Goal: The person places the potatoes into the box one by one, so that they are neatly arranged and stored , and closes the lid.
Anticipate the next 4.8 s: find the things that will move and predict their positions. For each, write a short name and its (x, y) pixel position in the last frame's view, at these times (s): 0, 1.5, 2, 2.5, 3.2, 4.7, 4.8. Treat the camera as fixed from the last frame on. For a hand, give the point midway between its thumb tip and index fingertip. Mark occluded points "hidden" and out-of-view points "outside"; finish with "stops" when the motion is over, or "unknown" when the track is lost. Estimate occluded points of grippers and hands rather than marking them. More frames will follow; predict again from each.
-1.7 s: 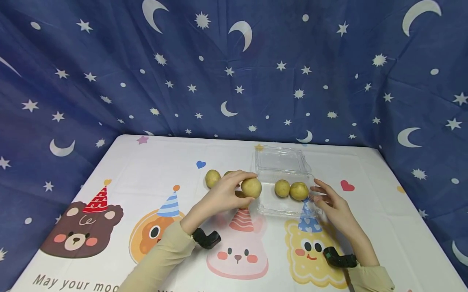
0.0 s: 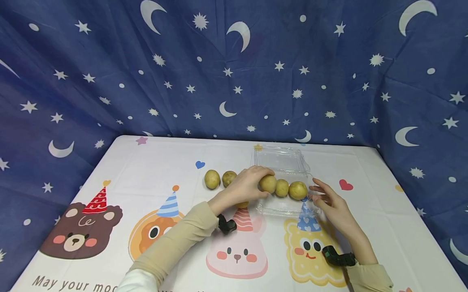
left hand: (270, 184) (269, 185) (268, 183) (268, 183) (255, 182) (212, 165) (212, 167)

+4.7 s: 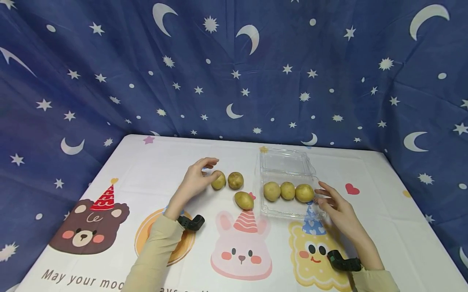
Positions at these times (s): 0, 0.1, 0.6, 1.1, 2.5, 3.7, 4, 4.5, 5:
smooth yellow potato: (218, 180) (218, 180) (217, 179) (218, 179) (219, 179) (227, 170) (236, 174) (251, 182) (266, 184)
left hand: (219, 167) (219, 168) (219, 175) (219, 178) (220, 178) (229, 170) (238, 173) (253, 182) (267, 185)

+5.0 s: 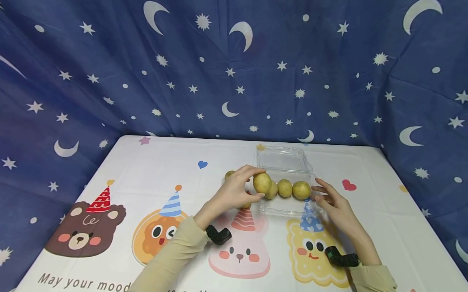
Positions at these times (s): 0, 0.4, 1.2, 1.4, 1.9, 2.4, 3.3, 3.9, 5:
smooth yellow potato: (263, 182) (272, 187) (290, 194) (295, 196) (302, 199) (304, 200) (305, 203) stops
left hand: (263, 183) (275, 187) (293, 194) (297, 196) (303, 199) (305, 200) (302, 199) (302, 193) (295, 187)

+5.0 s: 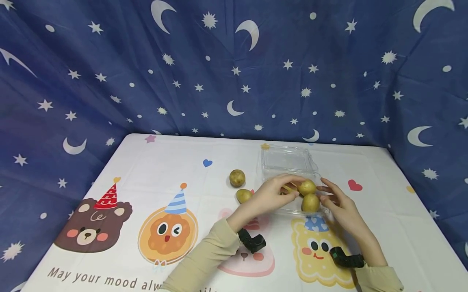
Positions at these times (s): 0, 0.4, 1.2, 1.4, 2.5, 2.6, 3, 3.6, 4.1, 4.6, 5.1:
left hand: (300, 187) (286, 184) (254, 168) (248, 166) (237, 170) (237, 171) (238, 174) stops

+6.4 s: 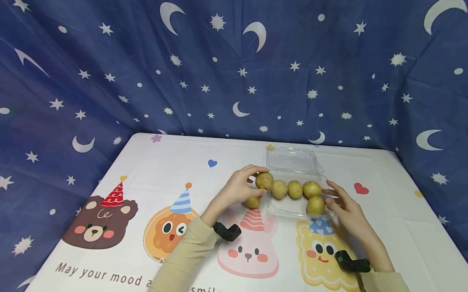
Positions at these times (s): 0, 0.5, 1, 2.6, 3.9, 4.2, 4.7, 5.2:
brown-spotted potato: (264, 182) (277, 188) (288, 195) (298, 205) stops
left hand: (266, 181) (277, 188) (290, 195) (301, 202) (299, 195) (298, 194) (289, 194) (270, 192)

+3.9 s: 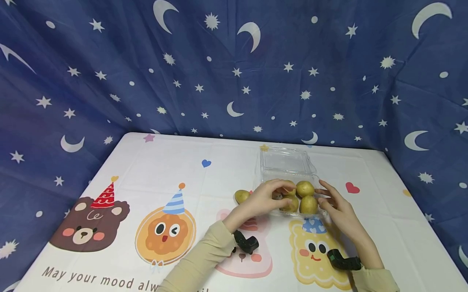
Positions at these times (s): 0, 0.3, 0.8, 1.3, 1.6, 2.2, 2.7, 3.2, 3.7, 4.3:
left hand: (293, 195) (291, 194) (282, 194) (264, 191) (256, 189) (246, 189) (246, 194) (247, 199) (247, 200) (246, 203)

